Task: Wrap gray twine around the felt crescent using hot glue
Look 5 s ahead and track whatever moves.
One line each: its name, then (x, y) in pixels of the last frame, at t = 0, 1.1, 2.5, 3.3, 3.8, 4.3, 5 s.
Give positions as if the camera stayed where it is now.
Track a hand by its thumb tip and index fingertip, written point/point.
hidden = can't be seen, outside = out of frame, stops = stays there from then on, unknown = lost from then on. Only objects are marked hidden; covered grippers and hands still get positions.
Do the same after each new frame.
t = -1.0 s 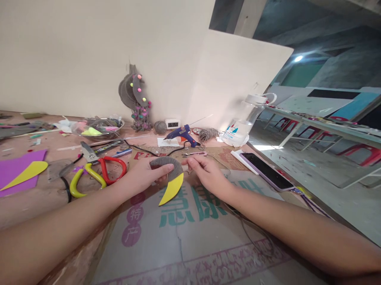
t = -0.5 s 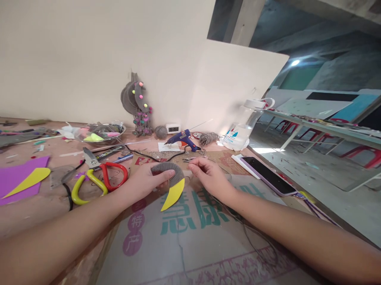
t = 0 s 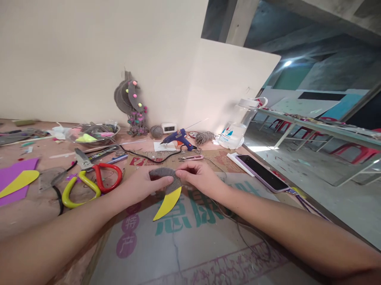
yellow felt crescent partly wrapped in gray twine: (172, 185) (172, 179) (169, 172) (169, 167) (169, 166) (165, 164) (166, 167)
blue hot glue gun: (179, 137) (179, 137) (179, 137) (179, 137) (182, 133) (208, 144) (197, 177)
gray twine strand: (238, 226) (240, 226) (242, 230) (229, 204) stops
left hand: (173, 178)/(171, 184) (171, 173)/(163, 183) (167, 164)/(162, 175) (166, 163)/(164, 170) (167, 162)/(165, 169) (161, 159)/(159, 168) (164, 164)/(160, 169)
right hand: (177, 172)/(176, 176) (179, 173)/(182, 183) (183, 182)/(183, 182) (187, 145)/(186, 138) (180, 141)/(182, 140) (204, 150)/(202, 158) (192, 184)/(194, 179)

